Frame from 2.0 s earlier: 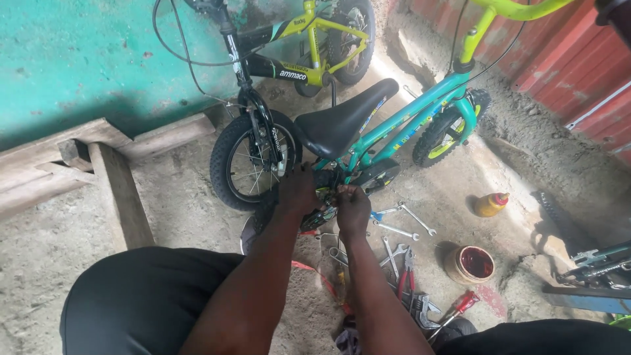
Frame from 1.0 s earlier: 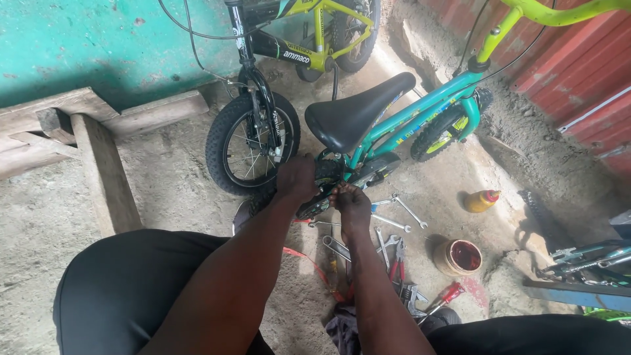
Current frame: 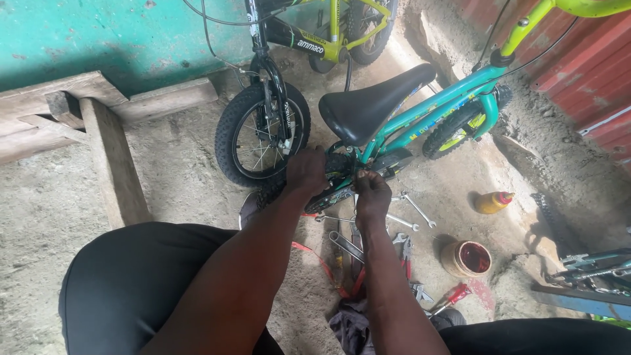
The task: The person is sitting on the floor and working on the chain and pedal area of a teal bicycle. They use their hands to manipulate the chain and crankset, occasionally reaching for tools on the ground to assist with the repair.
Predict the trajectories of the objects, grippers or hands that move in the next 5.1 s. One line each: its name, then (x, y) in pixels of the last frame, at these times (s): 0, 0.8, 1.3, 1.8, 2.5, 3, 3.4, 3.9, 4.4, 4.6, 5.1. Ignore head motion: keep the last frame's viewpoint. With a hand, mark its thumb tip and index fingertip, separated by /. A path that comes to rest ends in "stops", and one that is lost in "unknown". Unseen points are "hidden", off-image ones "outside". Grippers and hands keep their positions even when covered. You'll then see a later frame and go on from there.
right hand: (361, 175)/(358, 175) (346, 177)/(351, 176) (353, 179)/(349, 173) (365, 178)/(357, 174) (342, 195)/(337, 195) (387, 167)/(388, 167) (398, 137)/(391, 136) (395, 136)/(391, 135) (404, 128)/(397, 129) (406, 132)/(398, 131) (389, 135)/(395, 134)

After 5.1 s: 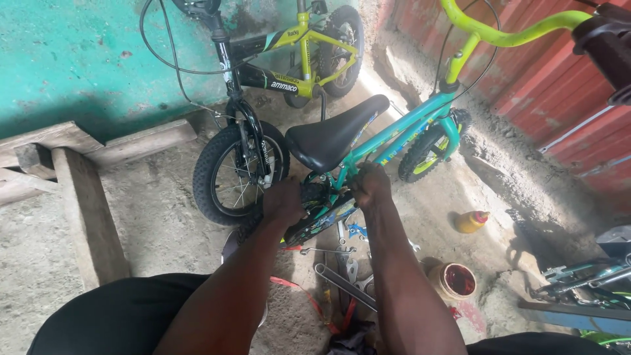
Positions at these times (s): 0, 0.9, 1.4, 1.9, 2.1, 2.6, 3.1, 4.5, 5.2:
right hand: (360, 162)/(366, 162) (362, 155)/(357, 154) (363, 162)/(360, 163) (356, 169)/(354, 167) (351, 175)/(348, 169) (327, 206)/(336, 201) (314, 207)/(333, 209) (326, 212)/(326, 221) (330, 216)/(328, 215)

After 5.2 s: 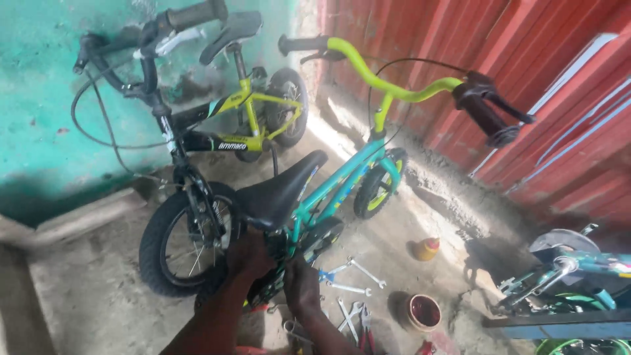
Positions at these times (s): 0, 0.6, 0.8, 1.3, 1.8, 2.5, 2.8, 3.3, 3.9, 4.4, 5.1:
right hand: (290, 268)/(287, 268) (296, 269)/(289, 271) (296, 269)/(295, 271) (297, 273)/(294, 281) (297, 276)/(292, 279) (295, 274)/(290, 277) (291, 273)/(290, 273) (294, 271)/(289, 273) (294, 275)/(292, 277) (292, 268)/(292, 265) (292, 269)/(293, 275)

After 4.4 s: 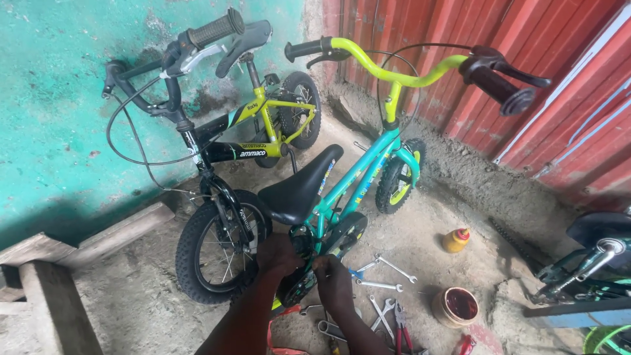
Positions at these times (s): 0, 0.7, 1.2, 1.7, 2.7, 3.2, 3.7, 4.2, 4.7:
teal child's bicycle: (328, 202) (331, 202) (332, 204) (332, 205) (331, 203) (327, 196) (325, 210) (330, 211) (315, 199)
left hand: (297, 265)/(285, 257) (296, 264)/(287, 256) (299, 268)/(287, 256) (297, 257)/(287, 257) (292, 253)/(286, 255) (286, 240)/(279, 237) (288, 258)/(281, 254) (295, 260)/(284, 252) (284, 253)/(269, 246)
right hand: (316, 268)/(315, 264) (316, 269)/(318, 275) (316, 264)/(314, 258) (309, 261)/(312, 257) (336, 257)/(338, 254) (374, 245)/(371, 245) (317, 270)/(317, 269) (306, 267)/(312, 268) (329, 268)/(329, 275)

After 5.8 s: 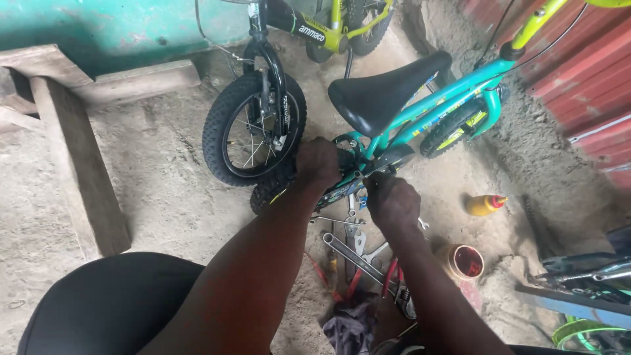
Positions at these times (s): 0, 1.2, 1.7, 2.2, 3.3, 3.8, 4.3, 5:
right hand: (371, 182)/(369, 184) (356, 184)/(353, 185) (355, 180)/(355, 189) (365, 190)/(363, 193) (370, 185)/(367, 197) (365, 193)/(345, 207) (367, 200)/(367, 201) (372, 186)/(376, 199)

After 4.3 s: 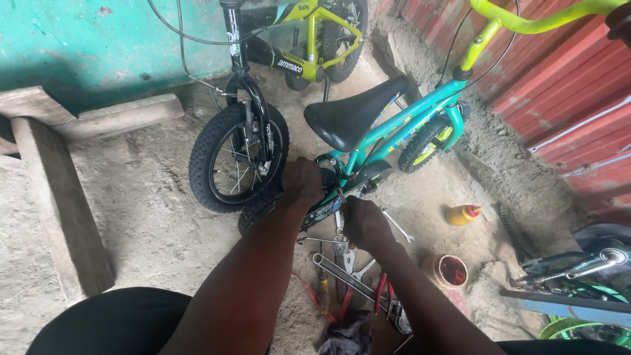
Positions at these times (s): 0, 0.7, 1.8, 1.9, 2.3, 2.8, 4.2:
right hand: (347, 212)/(348, 214) (352, 200)/(357, 211) (331, 216)/(336, 216) (341, 210)/(342, 215) (350, 210)/(347, 213) (344, 208)/(339, 216) (353, 207)/(343, 216)

